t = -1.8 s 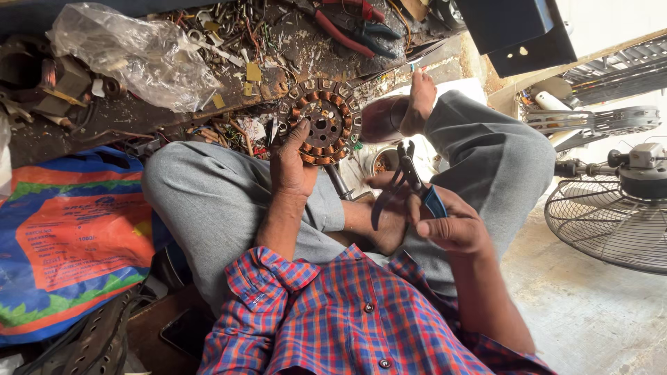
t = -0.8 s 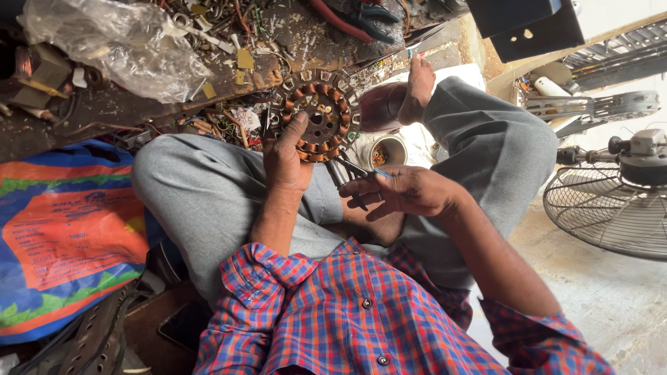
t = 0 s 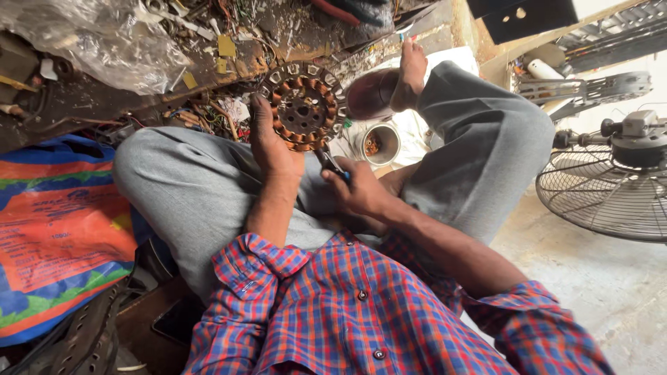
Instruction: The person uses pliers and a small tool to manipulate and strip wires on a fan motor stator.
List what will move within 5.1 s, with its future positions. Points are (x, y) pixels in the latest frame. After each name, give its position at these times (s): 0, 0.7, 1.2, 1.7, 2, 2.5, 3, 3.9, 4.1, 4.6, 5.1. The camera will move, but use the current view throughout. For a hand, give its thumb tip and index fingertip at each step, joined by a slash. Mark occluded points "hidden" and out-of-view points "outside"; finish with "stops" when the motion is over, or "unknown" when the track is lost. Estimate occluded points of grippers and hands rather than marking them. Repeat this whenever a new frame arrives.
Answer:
round fan motor stator with copper coils: (302, 107) (301, 100) (301, 91) (303, 101) (304, 102) (312, 105) (313, 104) (317, 112) (313, 106) (329, 112) (303, 126)
blue-handled cutting pliers: (332, 166) (327, 155) (357, 139) (346, 208) (352, 207) (347, 176) (347, 175) (349, 171) (348, 167) (399, 111) (330, 101)
left hand: (256, 100)/(275, 87) (255, 94)/(276, 84) (253, 88)/(276, 90) (254, 91)/(280, 83) (256, 92)/(281, 86) (264, 91)/(286, 90) (266, 92)/(289, 87) (270, 100)/(297, 91) (270, 98)/(294, 93) (289, 103)/(308, 106) (278, 102)/(306, 97)
right hand: (327, 174)/(334, 176) (318, 166)/(326, 175) (350, 155)/(355, 155) (339, 227)/(342, 219) (354, 224)/(350, 203) (359, 205)/(338, 191) (362, 190)/(339, 186) (341, 182)/(342, 164) (333, 161)/(338, 161) (364, 119)/(380, 127) (309, 107)/(331, 106)

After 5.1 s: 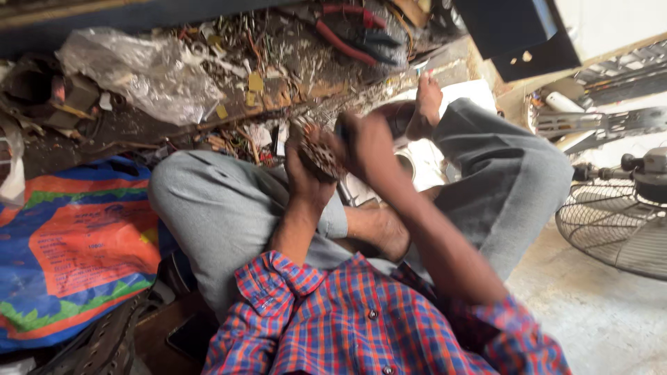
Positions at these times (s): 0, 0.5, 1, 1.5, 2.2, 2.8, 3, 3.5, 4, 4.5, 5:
round fan motor stator with copper coils: (318, 152) (315, 150) (314, 151) (305, 145) (300, 152) (308, 153) (310, 159) (302, 141) (331, 131) (324, 138) (299, 146)
blue-handled cutting pliers: (344, 130) (292, 53) stops
teal-handled long-nose pliers: (365, 39) (361, 43) (373, 44) (361, 193) (332, 210) (342, 203) (339, 216) (352, 182) (428, 174) (431, 170) (334, 89)
left hand: (296, 131)/(322, 126) (279, 135)/(310, 126) (279, 134)/(313, 122) (254, 138)/(301, 107) (251, 150)/(290, 119) (256, 149)/(311, 117) (267, 152)/(317, 114) (320, 141)/(283, 111) (364, 146)/(317, 100) (294, 122)/(320, 110) (253, 135)/(285, 112)
right hand: (325, 135)/(345, 134) (387, 66)/(376, 44) (403, 49)/(399, 42) (378, 206)/(361, 206) (333, 231)/(329, 215) (345, 216)/(341, 229) (348, 225)/(344, 243) (351, 197)/(364, 200) (437, 186)/(442, 189) (441, 183)/(445, 185) (340, 108)/(352, 104)

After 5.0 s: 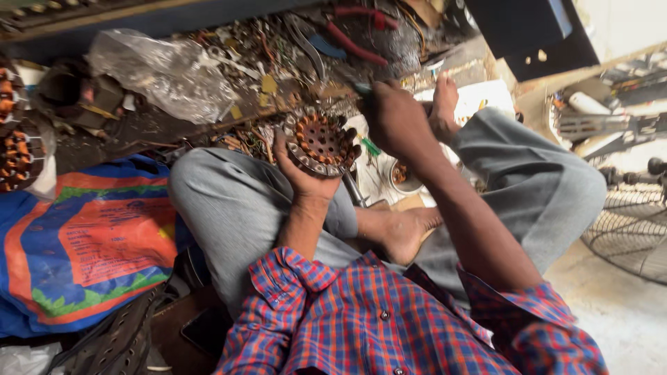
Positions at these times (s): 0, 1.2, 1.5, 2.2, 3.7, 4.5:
round fan motor stator with copper coils: (321, 143) (329, 133) (327, 130) (331, 135) (351, 142) (357, 144)
blue-handled cutting pliers: (315, 46) (315, 46) (304, 27) (384, 156) (381, 200) (391, 199)
teal-handled long-nose pliers: (360, 86) (330, 66) (326, 69) (318, 77) stops
left hand: (276, 130)/(309, 108) (323, 131)/(310, 132) (328, 130)/(323, 124) (326, 134)/(321, 126) (317, 132)/(335, 130) (328, 135)/(341, 132)
right hand: (364, 106)/(376, 102) (319, 41)/(332, 40) (320, 20)/(325, 44) (375, 176)/(371, 159) (381, 204)/(370, 211) (396, 209)/(381, 213)

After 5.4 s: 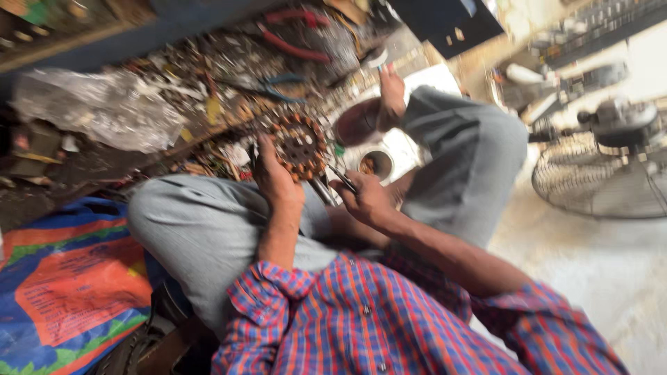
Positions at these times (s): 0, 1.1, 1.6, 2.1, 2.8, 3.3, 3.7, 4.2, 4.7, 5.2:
round fan motor stator with copper coils: (295, 144) (292, 141) (283, 140) (281, 141) (281, 134) (285, 137) (286, 137) (294, 137) (296, 141) (286, 134)
blue-handled cutting pliers: (343, 180) (338, 242) (329, 206) (335, 189) (368, 148) (342, 179) (330, 190) (337, 182) (328, 186) (344, 176)
left hand: (260, 139)/(274, 130) (258, 136)/(270, 128) (249, 140)/(256, 131) (244, 134)/(259, 133) (243, 135)/(258, 125) (241, 135)/(257, 127) (244, 133)/(261, 127) (264, 134)/(273, 125) (258, 139)/(268, 126) (245, 133)/(260, 127)
right hand: (339, 181)/(340, 187) (352, 265)/(340, 254) (346, 242)/(329, 235) (354, 226)/(336, 195) (407, 168)/(348, 147) (354, 195)/(339, 193) (336, 196)/(324, 199) (341, 175)/(334, 192) (323, 198)/(329, 199) (337, 192)/(349, 191)

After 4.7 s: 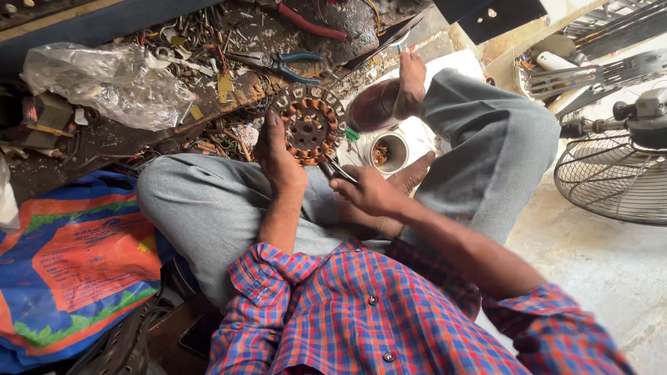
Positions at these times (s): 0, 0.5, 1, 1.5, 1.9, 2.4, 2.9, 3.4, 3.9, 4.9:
round fan motor stator with copper coils: (306, 125) (297, 118) (306, 119) (307, 121) (310, 123) (294, 119) (301, 124) (315, 122) (303, 124) (292, 143)
blue-handled cutting pliers: (339, 172) (354, 163) (342, 177) (339, 179) (347, 179) (324, 179) (327, 180) (347, 176) (362, 158) (303, 5)
left hand: (267, 122)/(278, 109) (254, 116)/(270, 110) (268, 112)/(282, 114) (274, 113)/(287, 110) (276, 116)/(290, 112) (252, 114)/(265, 100) (257, 118)/(278, 103) (283, 119)/(294, 115) (263, 119)/(281, 108) (254, 130)/(285, 120)
right hand: (333, 184)/(339, 186) (348, 178)/(360, 178) (339, 184)/(344, 192) (342, 182)/(346, 189) (342, 172)/(356, 179) (318, 166)/(336, 169) (347, 197)/(322, 171) (349, 177)/(346, 175) (340, 157)/(356, 172) (274, 47)/(277, 5)

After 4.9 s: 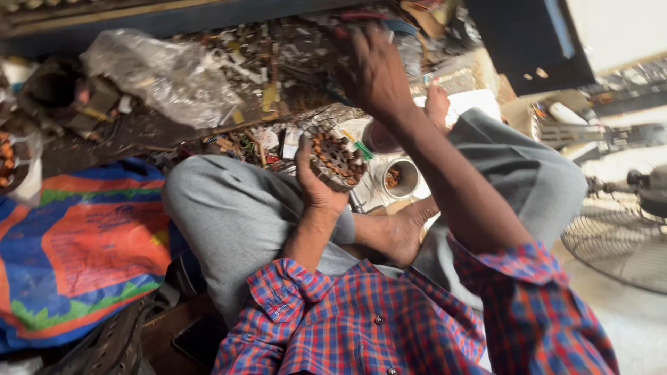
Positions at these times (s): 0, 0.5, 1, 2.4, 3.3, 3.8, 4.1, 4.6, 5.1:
round fan motor stator with copper coils: (336, 160) (326, 155) (327, 154) (354, 163) (345, 152) (352, 155) (346, 158) (345, 154) (341, 148)
teal-handled long-nose pliers: (323, 80) (375, 101) (377, 215) (384, 215) (450, 195) (455, 183) (392, 121) (370, 76) (370, 76)
left hand: (303, 143)/(332, 138) (282, 148)/(319, 122) (280, 146)/(324, 112) (331, 157)/(355, 140) (339, 136)/(346, 133) (326, 136)/(342, 125) (310, 145)/(337, 126) (316, 158)/(336, 134) (333, 146)/(331, 139)
right hand: (337, 69)/(349, 32) (376, 120)/(380, 115) (395, 223)/(379, 233) (376, 230)/(372, 239) (459, 202)/(458, 203) (455, 194)/(460, 197) (397, 138)/(398, 137) (361, 176)/(361, 151) (388, 102)/(393, 85)

